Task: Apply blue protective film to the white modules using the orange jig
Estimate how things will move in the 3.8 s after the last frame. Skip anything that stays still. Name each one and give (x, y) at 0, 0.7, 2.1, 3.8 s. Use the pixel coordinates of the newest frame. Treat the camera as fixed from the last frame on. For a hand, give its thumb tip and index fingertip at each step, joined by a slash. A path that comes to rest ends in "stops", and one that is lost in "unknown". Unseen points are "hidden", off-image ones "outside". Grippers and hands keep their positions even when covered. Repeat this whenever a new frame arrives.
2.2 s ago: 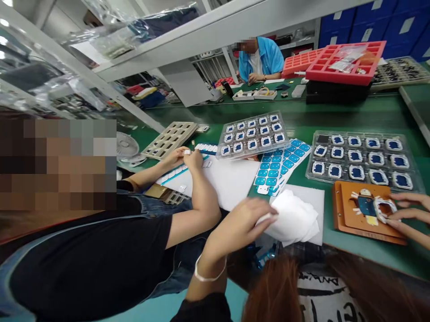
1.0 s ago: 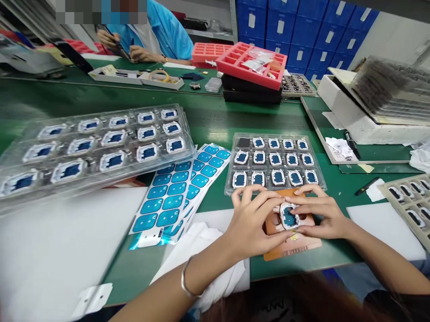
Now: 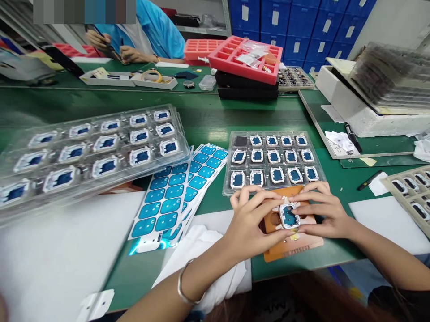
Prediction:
left hand: (294, 232)/(287, 204) (291, 229)/(286, 206) (295, 242)/(294, 221) (295, 241)/(301, 226)
right hand: (299, 228)/(293, 215) (297, 229)/(294, 215) (227, 147)/(230, 143) (85, 221)/(96, 230)

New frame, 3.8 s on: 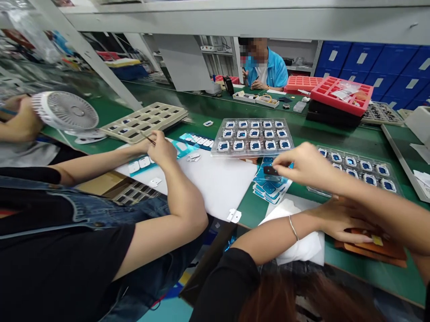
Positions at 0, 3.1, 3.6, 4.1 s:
clear plastic module tray: (355, 172) (355, 172) (351, 180) (357, 171)
left hand: (369, 245)/(375, 238) (346, 198)/(350, 192) (312, 176)/(308, 164) (319, 168)/(313, 159)
right hand: (277, 165)/(274, 171) (353, 304)/(349, 279) (392, 190)/(394, 189) (401, 185)/(397, 181)

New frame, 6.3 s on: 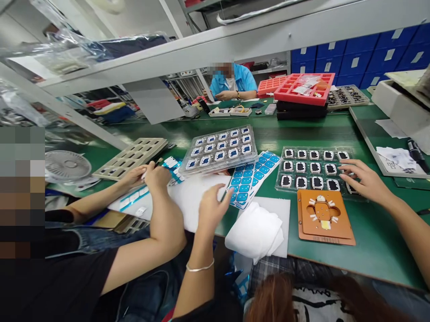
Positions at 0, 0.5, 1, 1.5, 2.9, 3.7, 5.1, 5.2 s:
white square module: hidden hidden hidden hidden (351, 185) (349, 183) (338, 203) (337, 204)
blue protective film piece: hidden hidden hidden hidden (334, 213) (323, 206) (325, 211) (325, 211)
left hand: (230, 189)/(226, 184) (264, 223)/(270, 215) (240, 196)/(232, 188) (247, 196)/(242, 188) (325, 207)/(332, 206) (314, 203)/(323, 205) (318, 222)/(327, 216) (318, 223)/(327, 216)
right hand: (342, 175)/(338, 172) (340, 179)/(335, 175) (342, 179)/(336, 175) (340, 180)/(334, 176) (350, 188)/(349, 187) (348, 180)/(351, 175) (342, 213)/(337, 205) (341, 214)/(337, 205)

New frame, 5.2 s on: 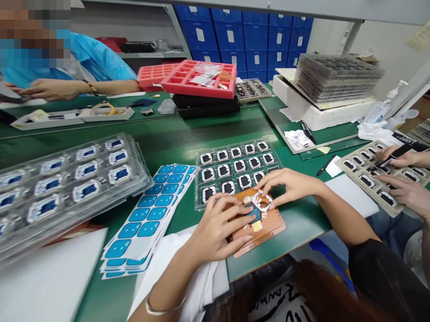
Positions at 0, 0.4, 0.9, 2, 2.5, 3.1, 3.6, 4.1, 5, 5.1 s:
white square module: (263, 201) (263, 201) (254, 210) (258, 204) (266, 173) (278, 172) (274, 172) stops
blue protective film piece: (254, 215) (255, 214) (251, 213) (261, 203) (268, 171) hidden hidden hidden hidden hidden
left hand: (250, 233)/(258, 219) (253, 230)/(258, 217) (253, 223)/(245, 207) (250, 235)/(252, 195) (202, 190)/(201, 185) (173, 200)/(154, 198) (171, 196)/(146, 198) (172, 196)/(156, 195) (167, 199)/(167, 196) (176, 195)/(182, 192)
right hand: (268, 210)/(264, 201) (269, 208)/(263, 202) (262, 218)/(258, 211) (268, 207)/(259, 194) (272, 165)/(268, 175) (281, 172)/(278, 169) (280, 168)/(279, 167) (277, 173)/(276, 171) (274, 171)/(272, 171) (271, 172)/(270, 173)

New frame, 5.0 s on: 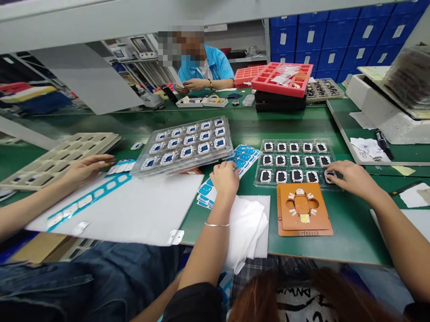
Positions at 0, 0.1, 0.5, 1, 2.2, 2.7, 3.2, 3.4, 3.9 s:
white square module: (312, 176) (312, 176) (311, 176) (319, 173) (302, 201) (301, 202) (310, 201) (319, 198) (325, 188)
blue protective film piece: hidden (241, 169) (299, 200) (303, 205) (302, 204) (301, 204) (309, 203) (318, 200) (323, 188)
left hand: (238, 169)/(238, 167) (245, 168)/(248, 167) (301, 217)/(303, 207) (298, 227)/(305, 210) (302, 219)/(296, 193) (302, 218)/(295, 198) (303, 225)/(309, 186) (301, 220)/(307, 185) (298, 214)/(304, 188)
right hand: (328, 175)/(325, 174) (325, 175)/(323, 176) (316, 185)/(310, 185) (321, 180)/(318, 173) (308, 213)/(304, 202) (306, 215)/(305, 205) (312, 219)/(311, 191) (330, 217)/(309, 185) (335, 195)/(308, 182)

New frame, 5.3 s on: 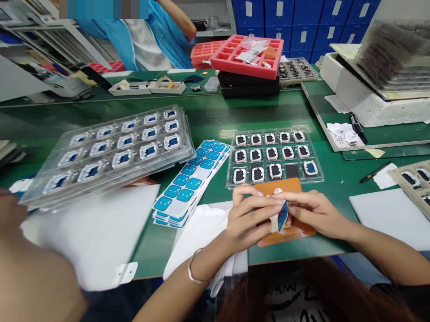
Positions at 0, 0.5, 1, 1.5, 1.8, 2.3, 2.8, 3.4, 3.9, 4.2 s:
white square module: (280, 217) (279, 219) (279, 218) (281, 220) (281, 221) (282, 225) (284, 227) (285, 228) (286, 231) (288, 236)
blue protective film piece: (283, 216) (282, 217) (281, 217) (282, 220) (283, 221) (284, 225) (286, 227) (287, 228) (288, 232) (291, 238)
left hand: (281, 223)/(285, 208) (280, 228)/(282, 207) (284, 233)/(282, 207) (284, 231)/(282, 211) (282, 230)/(283, 212) (284, 237)/(285, 213) (286, 238)/(289, 215) (290, 240)/(294, 212) (288, 241)/(294, 215) (291, 256)/(301, 219)
right hand: (288, 211)/(268, 201) (286, 222)/(266, 198) (286, 211)/(270, 200) (287, 209)/(270, 204) (286, 210)/(270, 204) (284, 213)/(270, 209) (284, 217)/(273, 211) (284, 221)/(274, 215) (283, 227)/(274, 220) (283, 233)/(284, 235)

